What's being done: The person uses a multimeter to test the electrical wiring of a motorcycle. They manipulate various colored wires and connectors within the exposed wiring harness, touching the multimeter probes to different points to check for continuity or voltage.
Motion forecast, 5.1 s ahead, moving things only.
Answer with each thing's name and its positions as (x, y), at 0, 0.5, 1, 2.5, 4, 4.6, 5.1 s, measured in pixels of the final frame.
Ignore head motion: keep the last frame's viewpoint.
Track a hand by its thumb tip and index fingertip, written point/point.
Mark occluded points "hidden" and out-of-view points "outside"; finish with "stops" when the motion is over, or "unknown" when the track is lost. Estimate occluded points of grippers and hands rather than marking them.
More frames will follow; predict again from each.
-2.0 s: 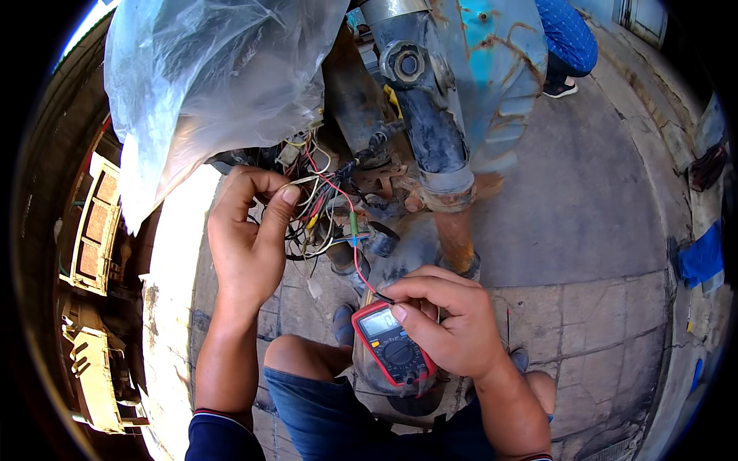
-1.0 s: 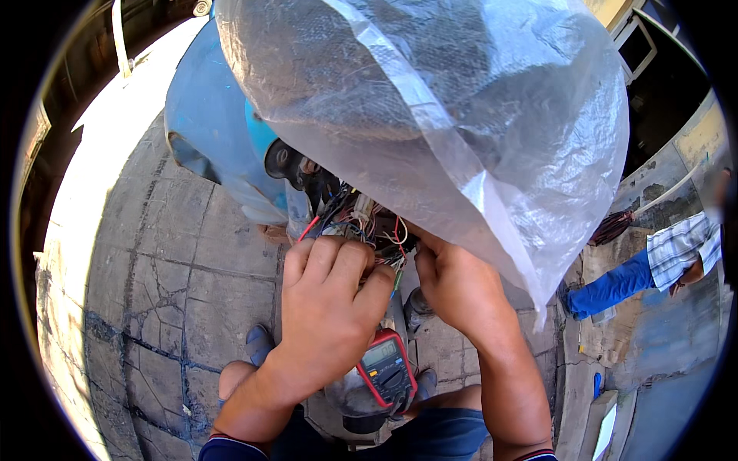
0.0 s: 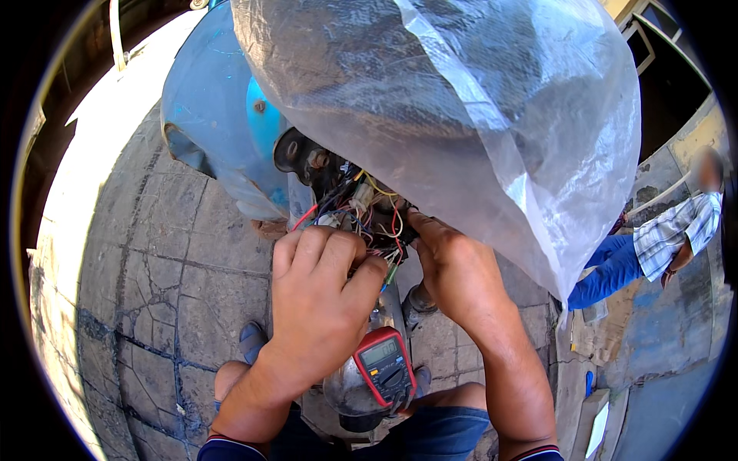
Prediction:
bundle of multicolored wires: (364, 221) (371, 230) (362, 213) (359, 239) (348, 249) (359, 245) (362, 246)
left hand: (371, 283)/(377, 267) (375, 288)/(380, 269) (375, 279)/(381, 263) (290, 247)/(289, 265) (293, 286)/(277, 254) (314, 290)/(284, 268) (332, 288)/(318, 284)
right hand: (422, 244)/(414, 214) (428, 250)/(422, 223) (426, 236)/(405, 210) (440, 235)/(422, 210) (383, 281)/(394, 276) (388, 282)/(399, 277) (388, 282)/(399, 279)

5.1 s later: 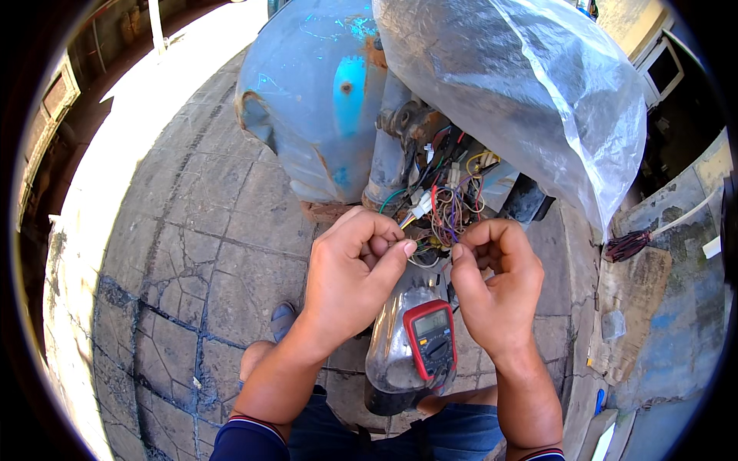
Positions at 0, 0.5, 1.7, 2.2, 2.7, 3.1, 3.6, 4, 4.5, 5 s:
left hand: (408, 251)/(397, 246) (445, 305)/(443, 293) (441, 309)/(450, 304) (441, 306)/(447, 301) (440, 308)/(450, 298) (440, 307)/(449, 298) (444, 306)/(450, 299) (444, 304)/(450, 297) (437, 301)/(444, 292) (437, 300)/(449, 293)
right hand: (460, 247)/(471, 244) (472, 293)/(475, 269) (464, 307)/(456, 318) (462, 311)/(467, 302) (460, 303)/(454, 312) (464, 308)/(468, 298) (464, 308)/(452, 314) (461, 311)/(472, 298) (469, 301)/(471, 295) (479, 304)/(473, 302)

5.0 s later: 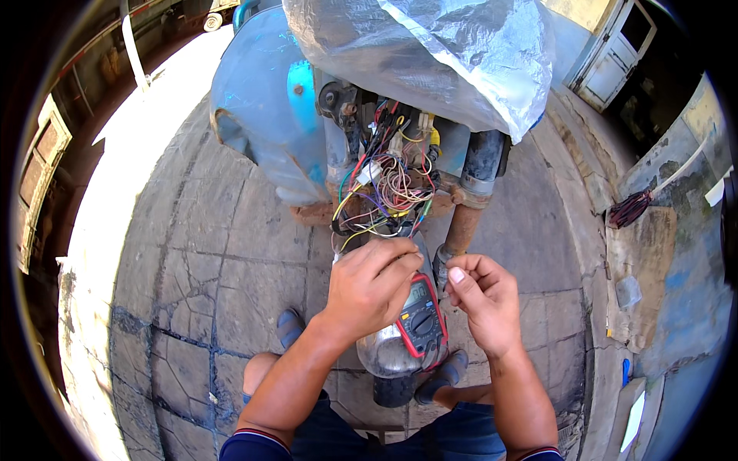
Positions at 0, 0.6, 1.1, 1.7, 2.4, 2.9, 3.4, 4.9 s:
left hand: (405, 270)/(414, 260) (245, 204)/(221, 185) outside outside outside outside outside outside
right hand: (452, 270)/(447, 270) (520, 271)/(514, 272) (554, 262)/(550, 258) (557, 302)/(554, 298) (562, 312)/(560, 308) unknown

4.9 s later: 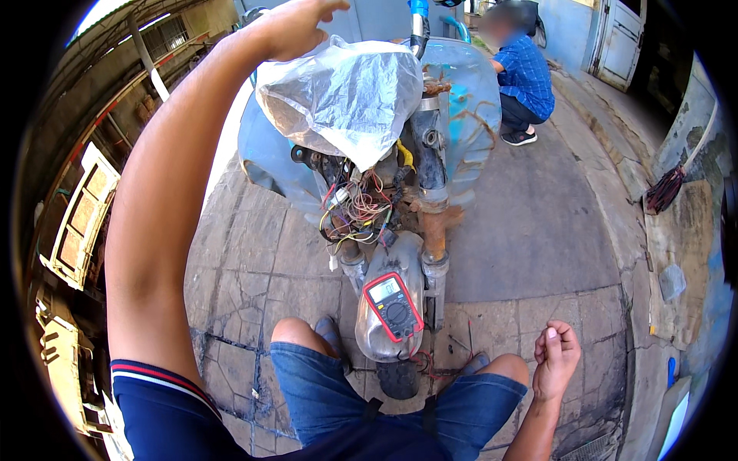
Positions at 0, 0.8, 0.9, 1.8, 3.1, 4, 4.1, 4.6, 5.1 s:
bundle of multicolored wires: (360, 207) (360, 207) (360, 207) (360, 207) (360, 207) (358, 172) (363, 173) (361, 199) (361, 199)
red wire with green and blue connector: (387, 220) (387, 220) (387, 220) (404, 215) (395, 220) (389, 243) (384, 239) (395, 228) (404, 218)
left hand: (320, 32)/(340, 7) (330, 254)/(319, 243) (343, 252)/(330, 241) (363, 273)/(354, 254) (387, 253)/(386, 231) (384, 201)/(390, 189) (379, 194)/(383, 185) (408, 245)/(417, 220) (313, 265)/(300, 260)
right hand: (553, 327)/(551, 325) (440, 280)/(441, 274) (415, 271)/(420, 263) (430, 256)/(437, 258) (427, 264)/(428, 258) (412, 258)/(416, 257) (410, 256)/(415, 253) (427, 255)/(430, 252) (471, 230)/(481, 213)

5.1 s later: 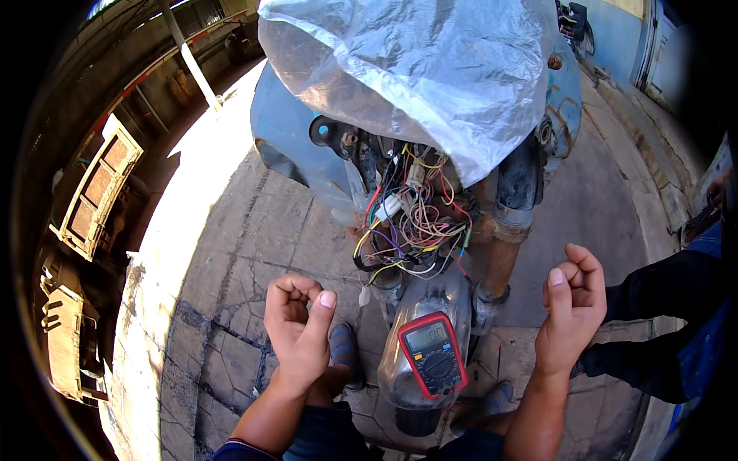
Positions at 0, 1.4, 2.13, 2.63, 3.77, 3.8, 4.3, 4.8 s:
bundle of multicolored wires: (413, 221) (436, 229) (428, 221) (439, 221) (465, 233) (466, 234) (439, 229) (429, 228)
left hand: (332, 296)/(314, 287) (444, 325)/(452, 310) (380, 267)/(368, 237) (393, 273)/(388, 246) (410, 309)/(405, 291) (409, 307)/(402, 290) (372, 279)/(369, 280) (372, 274)/(371, 269)
right hand: (555, 272)/(567, 249) (476, 325)/(469, 320) (540, 329)/(541, 319) (437, 311)/(450, 282) (486, 299)/(501, 302) (488, 300)/(501, 302) (498, 311)/(506, 309) (444, 327)/(462, 320)

